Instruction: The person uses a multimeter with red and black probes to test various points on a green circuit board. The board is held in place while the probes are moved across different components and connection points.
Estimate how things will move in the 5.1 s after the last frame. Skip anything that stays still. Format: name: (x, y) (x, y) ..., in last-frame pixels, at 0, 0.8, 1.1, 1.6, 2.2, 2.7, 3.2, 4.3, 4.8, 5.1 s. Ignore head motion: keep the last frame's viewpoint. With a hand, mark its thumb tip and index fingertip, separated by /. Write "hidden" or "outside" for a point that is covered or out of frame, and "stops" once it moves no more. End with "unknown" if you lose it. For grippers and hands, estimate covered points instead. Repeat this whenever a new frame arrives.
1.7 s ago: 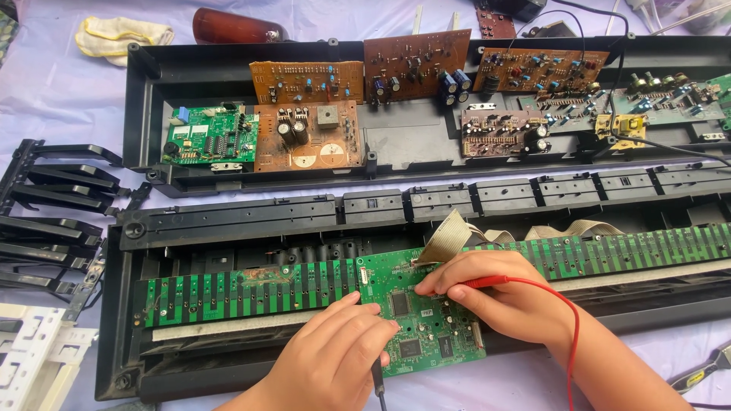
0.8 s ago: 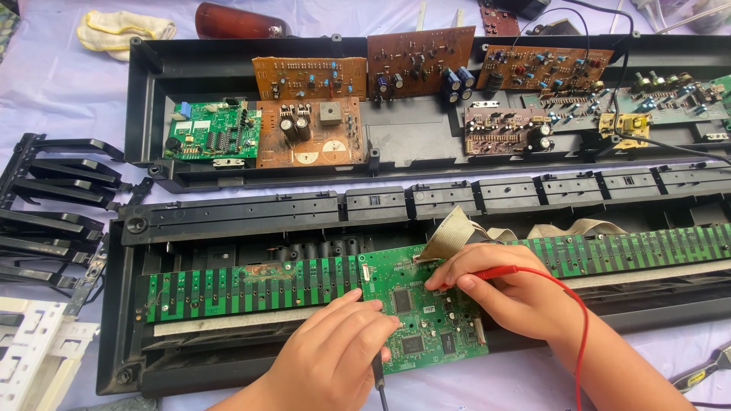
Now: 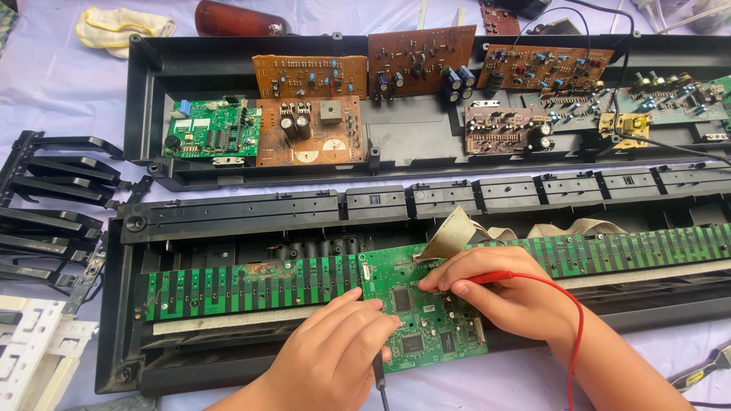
right hand: (455, 283)/(444, 294) (460, 273)/(445, 282) (461, 273)/(445, 283) (453, 279)/(446, 290) (459, 272)/(448, 284) (456, 273)/(439, 284) (456, 274)/(438, 283) (468, 266)/(460, 280) stops

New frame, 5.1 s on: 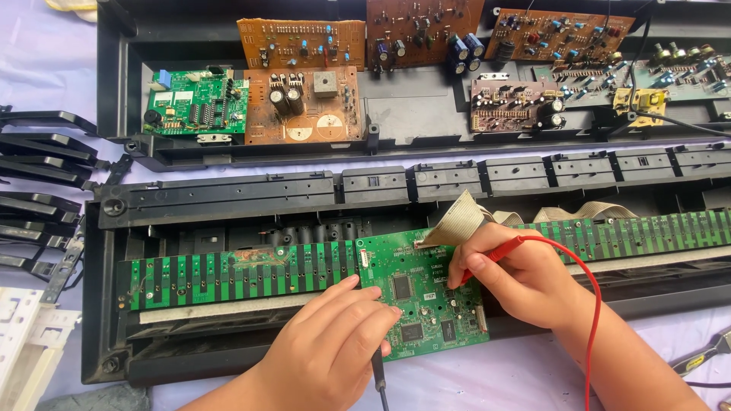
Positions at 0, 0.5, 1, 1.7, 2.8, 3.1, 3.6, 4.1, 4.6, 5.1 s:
red multimeter probe: (492, 255) (493, 259) (491, 261) (462, 310) (461, 299) (460, 300) (459, 299) (462, 295) (460, 298) (453, 311)
black multimeter probe: (377, 365) (377, 367) (361, 378) (386, 349) (373, 348) (374, 338) (374, 333) (367, 327) (365, 318) (369, 321)
left hand: (378, 329)/(391, 317) (377, 328)/(392, 316) (374, 346)/(387, 339) (392, 350)/(393, 339) (394, 350)/(398, 331) (380, 335)/(396, 328) (383, 334)/(392, 328) (386, 333)/(395, 316) (374, 320)/(383, 311) (382, 328)/(393, 311)
right hand: (472, 255)/(461, 272) (470, 261)/(460, 276) (468, 263)/(457, 280) (445, 335)/(435, 327) (444, 311)/(447, 317) (440, 313)/(445, 320) (440, 313)/(446, 319) (444, 309)/(448, 315) (440, 311)/(444, 317) (439, 339)/(432, 329)

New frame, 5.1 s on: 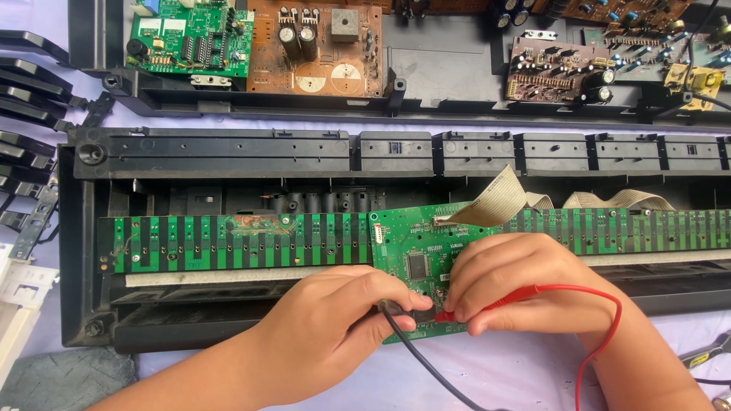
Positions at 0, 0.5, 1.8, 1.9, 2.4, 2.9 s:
red multimeter probe: (489, 305) (486, 309) (489, 285) (492, 281) (487, 286) (487, 285)
black multimeter probe: (391, 308) (389, 304) (387, 300) (386, 301) (386, 293) (389, 303)
left hand: (406, 318)/(418, 300) (401, 314)/(412, 297) (400, 314)/(410, 296) (396, 310)/(411, 296) (401, 312)/(396, 297) (403, 321)/(395, 304)
right hand: (471, 335)/(461, 323) (468, 336)/(453, 329) (467, 300)/(457, 299) (474, 294)/(464, 292) (470, 310)/(455, 293) (473, 315)/(454, 294)

